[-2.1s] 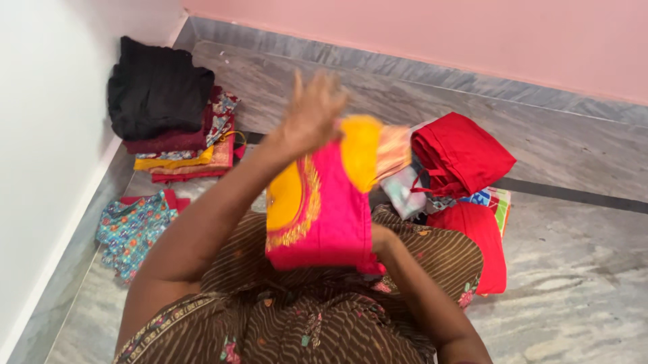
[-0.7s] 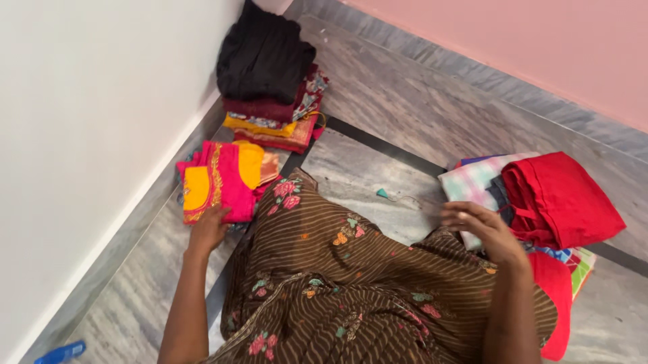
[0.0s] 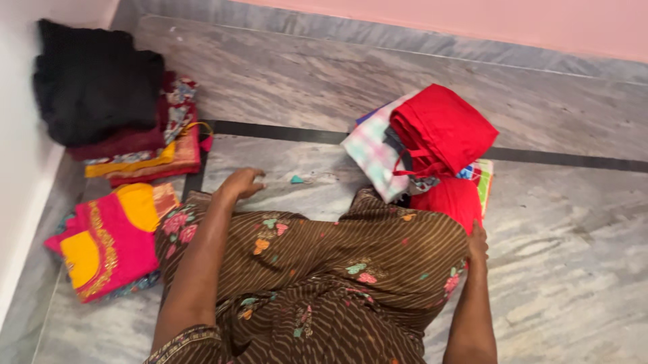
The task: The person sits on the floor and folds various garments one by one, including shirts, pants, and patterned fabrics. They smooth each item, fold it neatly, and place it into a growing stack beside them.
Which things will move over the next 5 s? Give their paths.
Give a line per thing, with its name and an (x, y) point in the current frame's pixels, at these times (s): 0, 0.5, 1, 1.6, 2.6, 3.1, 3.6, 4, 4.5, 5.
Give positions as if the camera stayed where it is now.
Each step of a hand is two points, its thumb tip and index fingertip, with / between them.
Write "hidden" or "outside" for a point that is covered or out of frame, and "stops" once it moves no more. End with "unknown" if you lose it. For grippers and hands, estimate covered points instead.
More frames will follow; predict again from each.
bright coral-red cloth: (454, 204) (454, 204) (446, 209) (483, 224) (310, 185) (285, 202) (283, 243) (304, 289) (307, 277) (37, 113)
left hand: (264, 187)/(264, 174) (254, 207)/(254, 197) (256, 207)/(256, 198) (257, 203)/(256, 192) (362, 126)/(365, 14) (330, 118)/(322, 87) (300, 173)/(299, 153) (306, 344)/(320, 263) (291, 286)/(295, 245) (2, 147)/outside
right hand: (455, 221)/(477, 213) (438, 200)/(456, 178) (453, 213)/(457, 199) (516, 217)/(519, 205) (388, 92)/(392, 70) (380, 151)/(385, 81) (315, 225)/(296, 212) (326, 281)/(316, 270) (376, 269)/(365, 258) (381, 220)/(370, 197)

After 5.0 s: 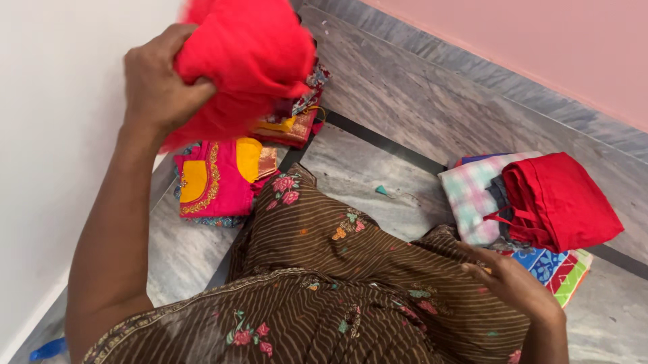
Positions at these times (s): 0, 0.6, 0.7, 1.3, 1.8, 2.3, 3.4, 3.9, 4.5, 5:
bright coral-red cloth: (241, 66) (214, 170) (206, 171) (190, 168) stops
deep red garment with drawstring: (559, 201) (559, 201) (559, 201) (559, 201) (559, 201) (559, 201) (554, 117) (439, 73) (364, 171) (362, 168)
left hand: (208, 82)/(200, 45) (219, 176)/(208, 157) (226, 171)/(211, 149) (293, 147)/(291, 132) (313, 181)/(314, 171) (317, 184)/(317, 176) (322, 182)/(322, 173) (329, 182)/(328, 175) (311, 170)/(307, 167) (319, 164)/(311, 158)
right hand: (463, 268)/(457, 241) (547, 265)/(538, 254) (563, 262)/(553, 254) (514, 287)/(566, 308) (512, 299)/(514, 301) (594, 229)/(579, 232) (603, 56)/(621, 46) (502, 25)/(518, 3) (366, 205)/(362, 196) (383, 142)/(389, 126)

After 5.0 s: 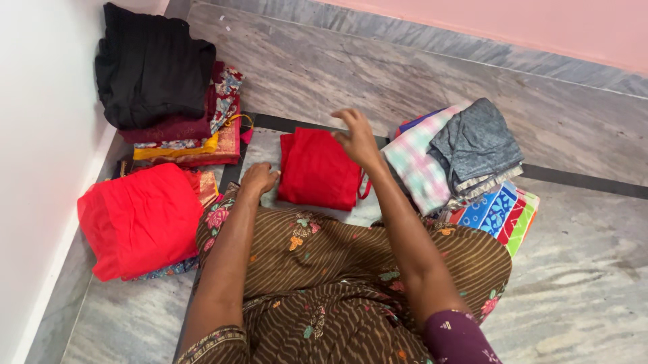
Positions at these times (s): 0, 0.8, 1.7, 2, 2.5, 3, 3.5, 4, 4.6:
deep red garment with drawstring: (322, 169) (323, 175) (109, 223) (119, 230) (143, 231) stops
gray folded garment: (478, 146) (478, 146) (478, 146) (478, 146) (487, 147) (492, 142) (304, 191) (254, 155) outside
left hand: (280, 172)/(270, 168) (317, 169)/(315, 165) (135, 218)/(81, 215) (156, 208)/(129, 197) (299, 170)/(293, 155) (297, 186)/(294, 177) (307, 173)/(309, 180) (248, 149)/(247, 140) outside
right hand: (335, 136)/(335, 119) (342, 178)/(341, 171) (258, 198)/(246, 176) (401, 148)/(399, 135) (438, 159)/(476, 131) (479, 154)/(486, 126) (322, 203)/(305, 186) (387, 173)/(400, 141) (395, 178)/(404, 148)

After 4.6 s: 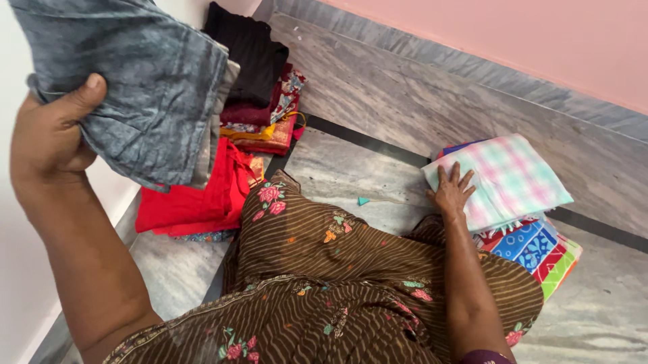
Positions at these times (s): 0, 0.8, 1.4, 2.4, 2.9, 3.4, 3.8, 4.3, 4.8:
gray folded garment: (137, 86) (176, 181) (174, 179) (170, 180) (170, 180) (170, 180) (170, 180) hidden hidden
pastel plaid fringed towel: (500, 182) (500, 182) (500, 182) (504, 176) (457, 158) (379, 196) (378, 203) (227, 120) (191, 175)
left hand: (99, 77)/(97, 53) (183, 169)/(162, 162) (211, 149)/(182, 141) (318, 164)/(313, 157) (336, 155)/(327, 140) (340, 162)/(351, 174) (358, 199)/(370, 149) (178, 149)/(153, 87) (195, 176)/(170, 160)
right hand: (426, 193)/(440, 165) (423, 185)/(440, 161) (435, 180)/(448, 159) (471, 170)/(475, 152) (520, 175)/(524, 148) (419, 161)/(411, 159) (434, 159)/(432, 144) (408, 180)/(403, 176) (441, 171)/(435, 164)

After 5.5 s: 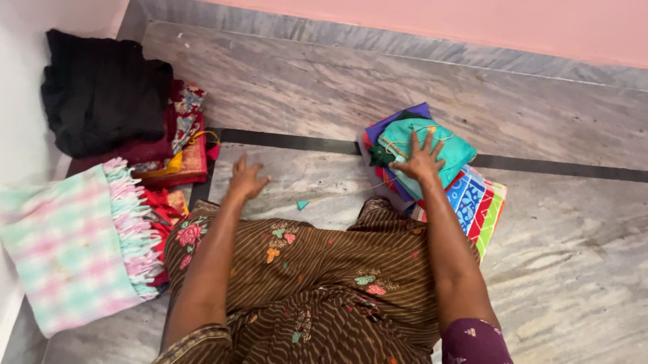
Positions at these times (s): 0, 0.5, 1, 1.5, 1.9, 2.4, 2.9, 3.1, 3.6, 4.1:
turquoise blouse with gold embroidery: (427, 152) (423, 146) (440, 141) (294, 151) (275, 150) (294, 192) (280, 201) (278, 218) (285, 320) outside
left hand: (271, 180)/(262, 166) (262, 200)/(258, 189) (262, 198)/(257, 189) (277, 192)/(265, 161) (246, 166)/(250, 154) (267, 177)/(269, 174) (270, 161)/(270, 150) (253, 135)/(248, 114) (279, 146)/(261, 137) (321, 155)/(319, 153)
right hand: (391, 168)/(414, 131) (415, 159)/(407, 132) (461, 140)/(462, 113) (367, 130)/(350, 90) (337, 125)/(327, 100) (295, 190)/(297, 188) (317, 157)/(316, 158) (354, 126)/(350, 130) (361, 127)/(360, 131) (349, 142)/(346, 144)

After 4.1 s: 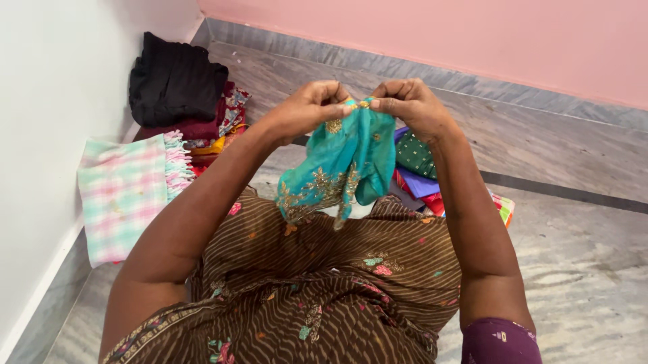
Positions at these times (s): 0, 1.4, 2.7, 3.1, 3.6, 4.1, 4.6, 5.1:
turquoise blouse with gold embroidery: (342, 160) (312, 139) (279, 139) (274, 149) (279, 148) (323, 117) (358, 202) (311, 260)
left hand: (350, 112)/(348, 113) (326, 87)/(326, 76) (262, 80)/(267, 68) (267, 76)/(269, 67) (270, 87)/(272, 76) (267, 88)/(262, 79) (287, 217)/(311, 204) (287, 307)/(299, 303)
right hand: (372, 107)/(370, 110) (329, 144)/(334, 121) (308, 179)/(307, 174) (296, 203)/(295, 189) (309, 187)/(303, 176) (420, 116)/(405, 100) (445, 181)/(438, 160) (320, 239)/(302, 225)

